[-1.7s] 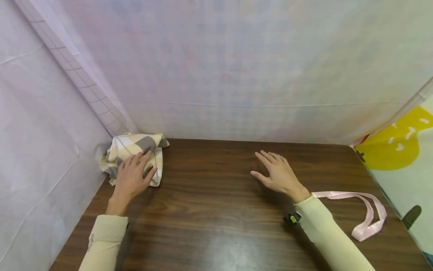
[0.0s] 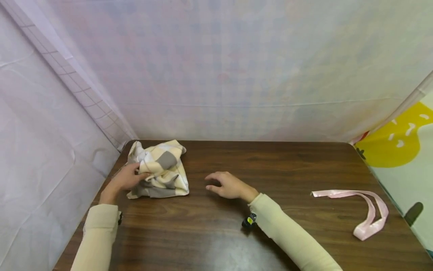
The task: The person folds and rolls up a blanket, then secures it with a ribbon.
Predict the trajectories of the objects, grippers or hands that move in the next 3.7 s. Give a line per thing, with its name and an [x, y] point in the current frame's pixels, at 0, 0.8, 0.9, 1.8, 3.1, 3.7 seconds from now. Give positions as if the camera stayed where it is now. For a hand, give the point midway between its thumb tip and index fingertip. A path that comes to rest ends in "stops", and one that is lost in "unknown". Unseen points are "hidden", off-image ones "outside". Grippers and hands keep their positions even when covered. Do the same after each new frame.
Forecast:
cream and gray plaid blanket: [158, 169] [186, 174] [187, 174] [201, 177] [218, 185] [215, 195]
left hand: [157, 171] [190, 178] [192, 179] [187, 188] [220, 169] [213, 165]
right hand: [212, 181] [208, 178] [209, 180] [240, 164] [230, 170] [244, 152]

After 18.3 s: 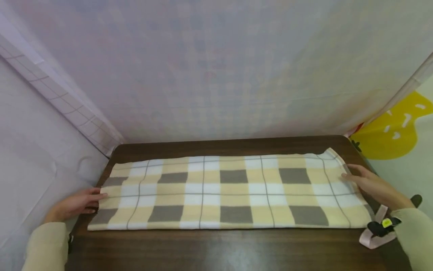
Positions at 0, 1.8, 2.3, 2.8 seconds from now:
left hand: [116, 192] [102, 214] [116, 200] [149, 199]
right hand: [349, 169] [362, 200] [351, 190] [311, 204]

